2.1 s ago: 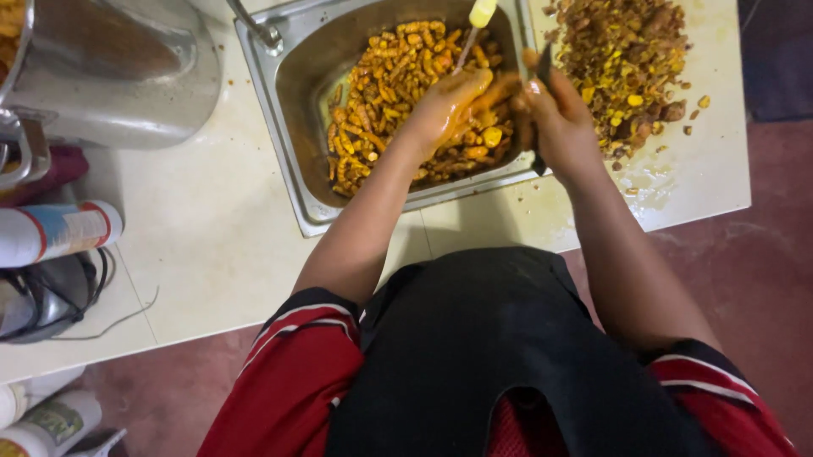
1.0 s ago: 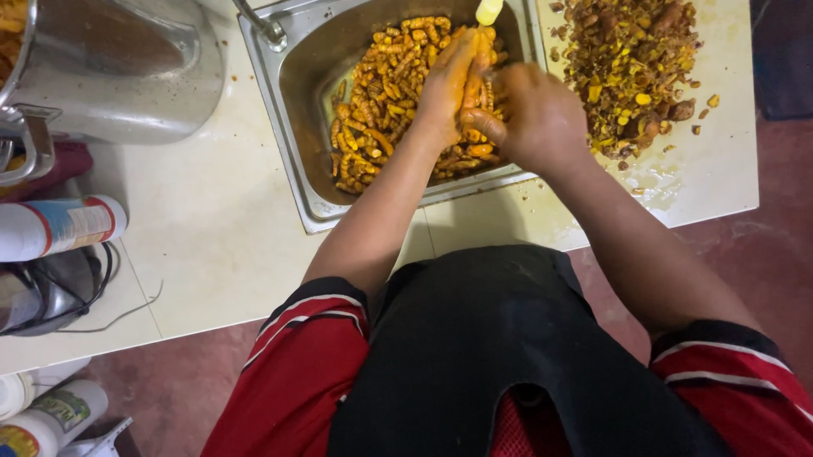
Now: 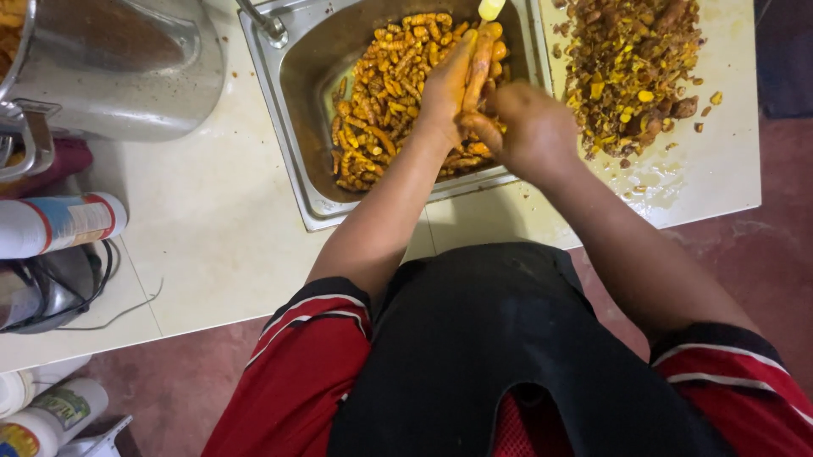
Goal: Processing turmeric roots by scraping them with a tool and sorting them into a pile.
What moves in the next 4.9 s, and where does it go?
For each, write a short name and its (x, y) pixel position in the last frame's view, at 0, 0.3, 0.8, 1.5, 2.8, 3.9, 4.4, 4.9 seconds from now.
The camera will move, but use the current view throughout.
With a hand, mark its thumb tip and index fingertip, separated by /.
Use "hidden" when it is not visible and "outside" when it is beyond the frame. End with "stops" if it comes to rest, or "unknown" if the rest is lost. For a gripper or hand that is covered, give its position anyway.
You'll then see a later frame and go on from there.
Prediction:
black-handled knife: (507, 95) (509, 105) (512, 121) (572, 139) (558, 155) (551, 146) (490, 85) (485, 73)
long turmeric root: (479, 70) (477, 67) (494, 87) (566, 109) (550, 128) (542, 112) (465, 43) (496, 42)
left hand: (472, 36)/(492, 27) (472, 36)/(491, 26) (469, 63)/(469, 53) outside (385, 404)/(446, 359) (398, 294)/(395, 290) (434, 81)/(437, 69) (496, 24)/(497, 57)
right hand: (461, 117)/(487, 104) (463, 117)/(490, 109) (495, 104)/(494, 119) (566, 119)/(560, 135) (556, 126)/(548, 149) (537, 133)/(534, 150) (473, 81)/(482, 70) (508, 81)/(510, 83)

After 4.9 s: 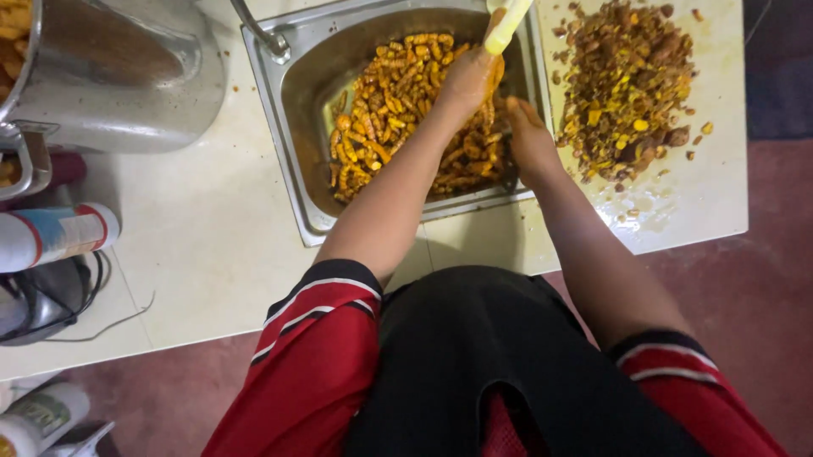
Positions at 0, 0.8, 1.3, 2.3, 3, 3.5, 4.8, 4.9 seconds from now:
black-handled knife: (482, 96) (472, 76) (534, 159) (530, 162) (498, 129) (505, 124) (557, 158) (552, 160)
knobby turmeric root: hidden hidden (439, 66) (483, 81) (469, 109) (477, 100) (482, 76) (486, 80)
left hand: (493, 46)/(494, 78) (380, 105)/(369, 83) (440, 70)/(436, 59) (487, 73)/(487, 45) (481, 108)/(487, 63) (487, 114)/(492, 70) (471, 43)/(484, 79) (482, 56)/(501, 52)
right hand: (504, 104)/(506, 104) (454, 49)/(472, 39) (519, 140)/(516, 140) (514, 143)/(513, 139) (499, 140)/(500, 89) (508, 138)/(504, 98) (555, 142)/(568, 111) (551, 144)/(561, 116)

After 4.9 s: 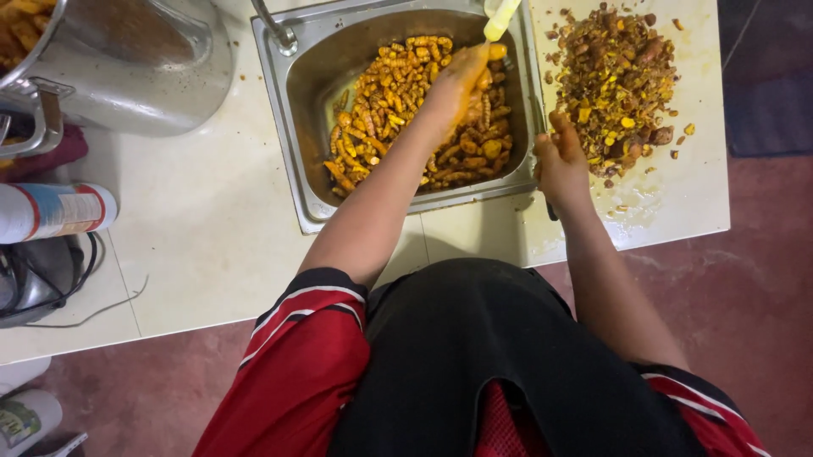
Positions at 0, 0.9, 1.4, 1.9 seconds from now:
black-handled knife: (544, 155) (535, 161) (539, 159) (516, 100)
right hand: (542, 138)/(552, 113) (531, 148)/(529, 133) (536, 142)/(538, 124) (491, 115)/(512, 115)

